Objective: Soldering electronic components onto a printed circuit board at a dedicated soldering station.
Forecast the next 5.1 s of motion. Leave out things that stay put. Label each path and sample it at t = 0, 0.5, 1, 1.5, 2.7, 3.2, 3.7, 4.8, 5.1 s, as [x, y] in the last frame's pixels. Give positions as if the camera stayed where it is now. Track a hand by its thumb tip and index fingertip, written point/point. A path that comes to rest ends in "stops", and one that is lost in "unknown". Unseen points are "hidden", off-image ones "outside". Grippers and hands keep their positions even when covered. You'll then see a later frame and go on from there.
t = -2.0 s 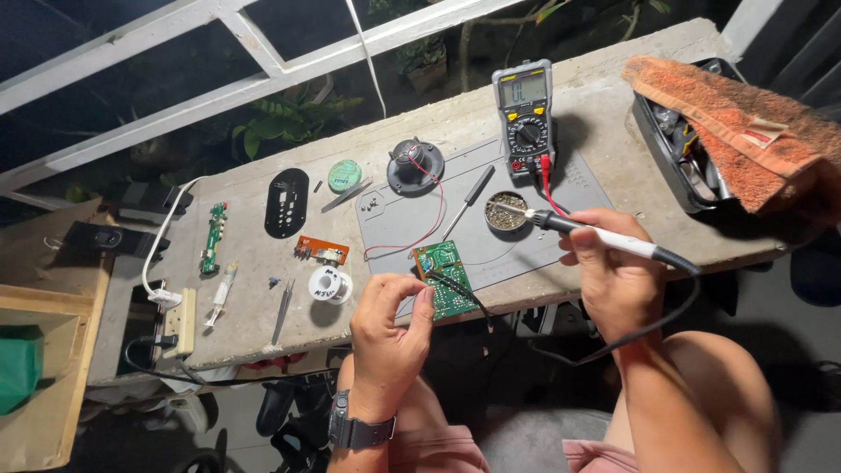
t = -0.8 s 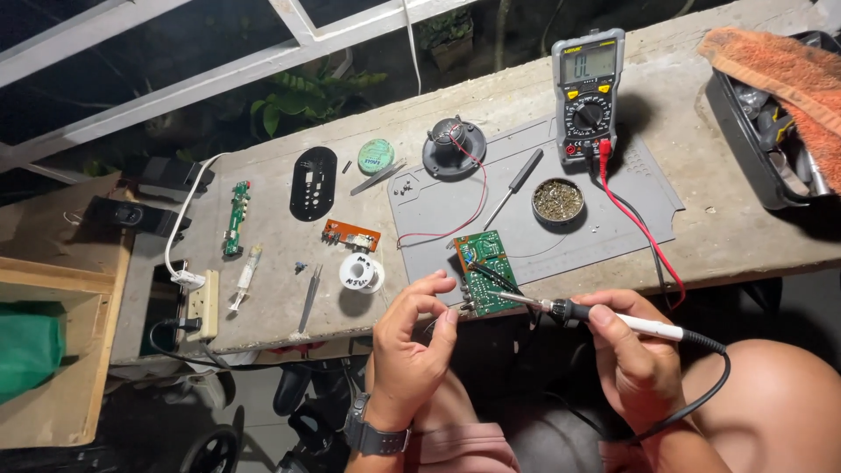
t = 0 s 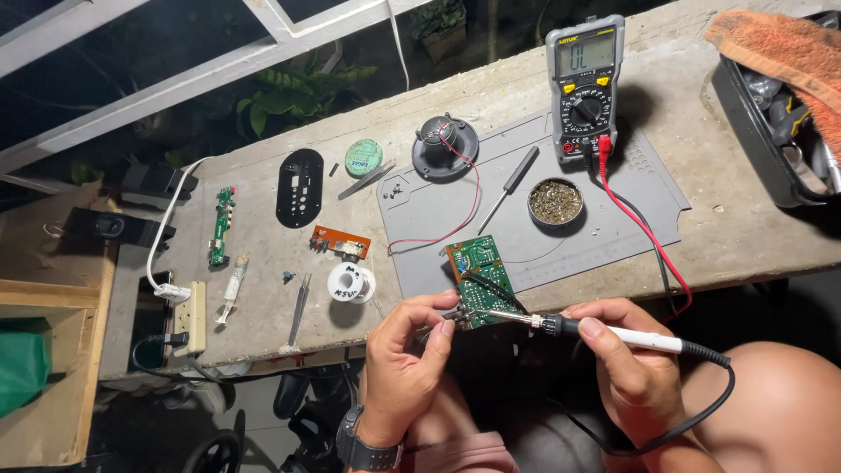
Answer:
thin strand of solder wire: [449, 311] [446, 314] [424, 339] [433, 325] stops

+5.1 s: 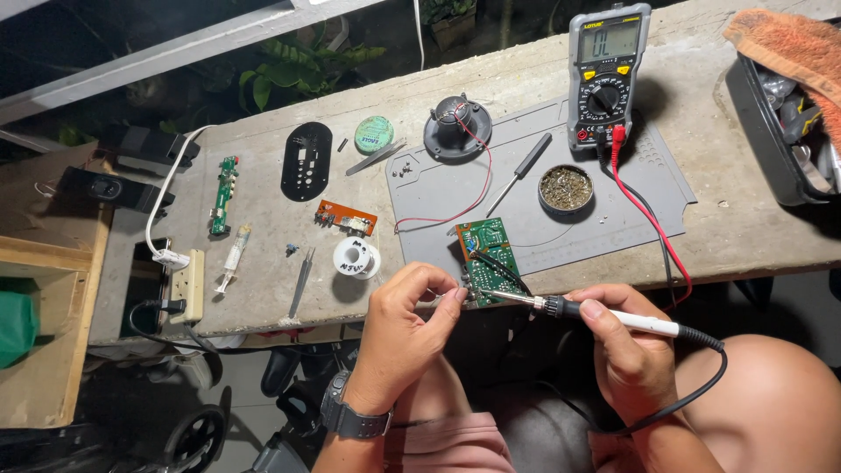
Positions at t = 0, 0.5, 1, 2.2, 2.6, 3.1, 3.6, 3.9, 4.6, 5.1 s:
white and black soldering iron: [587, 313] [588, 313] [587, 313] [585, 312] [585, 312] [587, 310] [674, 252] [654, 203] [672, 228] [628, 288]
thin strand of solder wire: [438, 296] [438, 296] [455, 279] [452, 284] [454, 283] [435, 274] [435, 274] [435, 276] [439, 279] [446, 287]
left hand: [459, 290]/[455, 299] [463, 290]/[458, 300] [445, 277]/[447, 281] [442, 281]/[442, 293] [444, 281]/[443, 292] [422, 276]/[420, 276] [421, 276]/[421, 279] [422, 277]/[422, 281] [426, 280]/[424, 284] [433, 287]/[433, 295]
right hand: [588, 307]/[579, 301] [588, 307]/[579, 301] [589, 306]/[579, 299] [586, 305]/[575, 299] [587, 305]/[577, 298] [588, 304]/[579, 297] [674, 240]/[670, 240] [639, 192]/[641, 197] [668, 214]/[663, 215] [636, 281]/[620, 276]

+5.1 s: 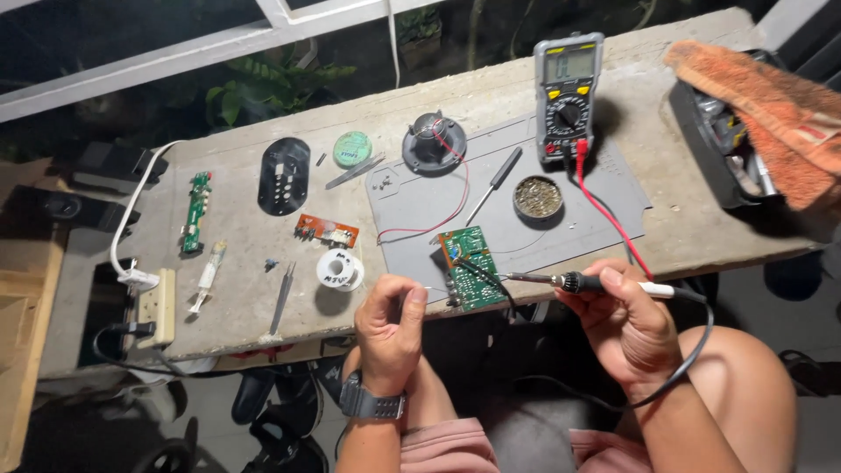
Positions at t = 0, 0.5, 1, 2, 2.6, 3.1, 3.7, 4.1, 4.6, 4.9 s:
white and black soldering iron: [599, 284] [570, 304] [567, 305] [566, 305] [565, 305] [606, 286] [618, 213] [611, 212] [579, 311] [573, 311]
thin strand of solder wire: [431, 289] [444, 297] [445, 296] [443, 297] [440, 291] [440, 293] [441, 293] [442, 291] [449, 300] [450, 299]
left hand: [419, 290]/[418, 298] [436, 293]/[434, 301] [436, 292]/[436, 301] [433, 292]/[432, 302] [430, 290]/[429, 299] [430, 291]/[429, 299] [430, 292]/[430, 296] [432, 291]/[432, 297] [438, 298]/[438, 304] [441, 299]/[440, 305]
right hand: [606, 276]/[591, 273] [568, 297]/[560, 297] [565, 295]/[558, 295] [564, 296]/[555, 297] [564, 297]/[556, 298] [607, 278]/[596, 274] [611, 203]/[612, 207] [603, 205]/[603, 206] [581, 304]/[568, 302] [573, 302]/[563, 303]

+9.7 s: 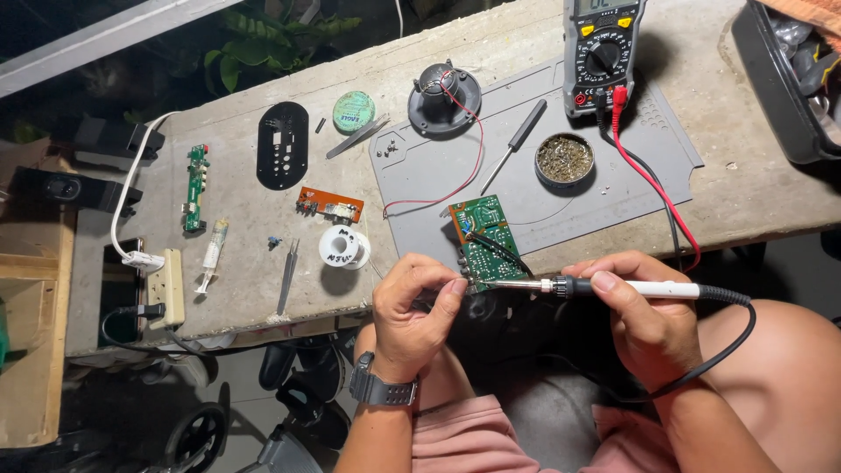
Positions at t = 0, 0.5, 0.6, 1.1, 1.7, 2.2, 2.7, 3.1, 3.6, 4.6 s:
white and black soldering iron: [599, 286] [602, 286] [600, 288] [600, 288] [601, 288] [604, 287] [621, 282] [621, 284] [616, 278] [604, 281]
thin strand of solder wire: [469, 280] [469, 281] [469, 281] [472, 281] [452, 276] [451, 276] [452, 268] [452, 268] [458, 273] [448, 272]
left hand: [460, 280]/[459, 284] [460, 280]/[459, 284] [460, 280]/[459, 284] [464, 279]/[463, 283] [438, 274]/[444, 275] [438, 276]/[443, 283] [437, 272]/[440, 278] [439, 273]/[441, 275] [444, 275]/[443, 277] [436, 271]/[434, 278]
right hand: [597, 278]/[586, 281] [601, 278]/[591, 279] [597, 279]/[587, 282] [597, 278]/[589, 281] [598, 278]/[590, 280] [602, 278]/[591, 279] [623, 273]/[609, 268] [624, 279]/[604, 272] [616, 274]/[605, 268] [604, 275]/[595, 274]

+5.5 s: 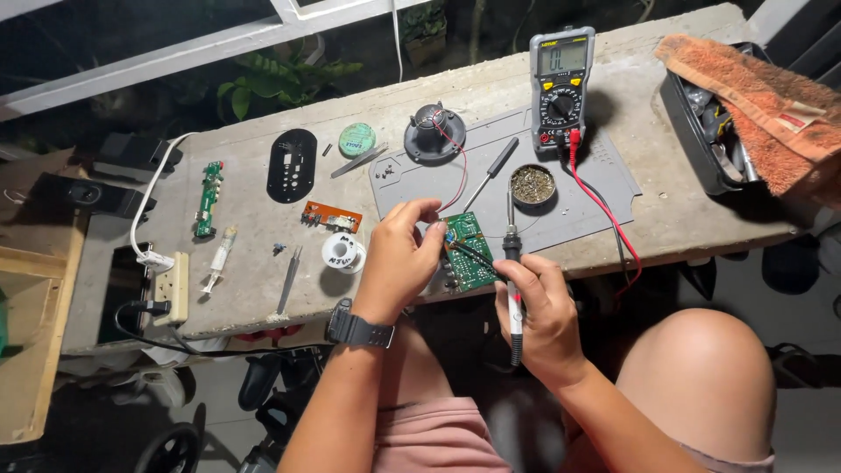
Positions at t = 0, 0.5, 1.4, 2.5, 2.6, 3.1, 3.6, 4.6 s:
white and black soldering iron: [513, 269] [492, 244] [512, 282] [588, 238] [590, 234] [611, 236] [597, 246] [517, 236]
green rectangular circuit board: [467, 252] [450, 263] [456, 265] [451, 233] stops
thin strand of solder wire: hidden hidden hidden [421, 239] [420, 243] [440, 240] [463, 236] [475, 256]
left hand: [440, 225]/[442, 203] [427, 284]/[413, 244] [438, 288]/[416, 247] [424, 250]/[424, 239] [419, 249]/[423, 240] [427, 241]/[432, 244] [457, 240]/[450, 242] [465, 261]/[463, 265]
right hand: [503, 282]/[496, 262] [501, 251]/[472, 246] [488, 298]/[500, 280] [584, 249]/[581, 227] [583, 246]/[582, 222] [611, 226]/[597, 233] [598, 236]/[585, 241] [491, 255]/[493, 246]

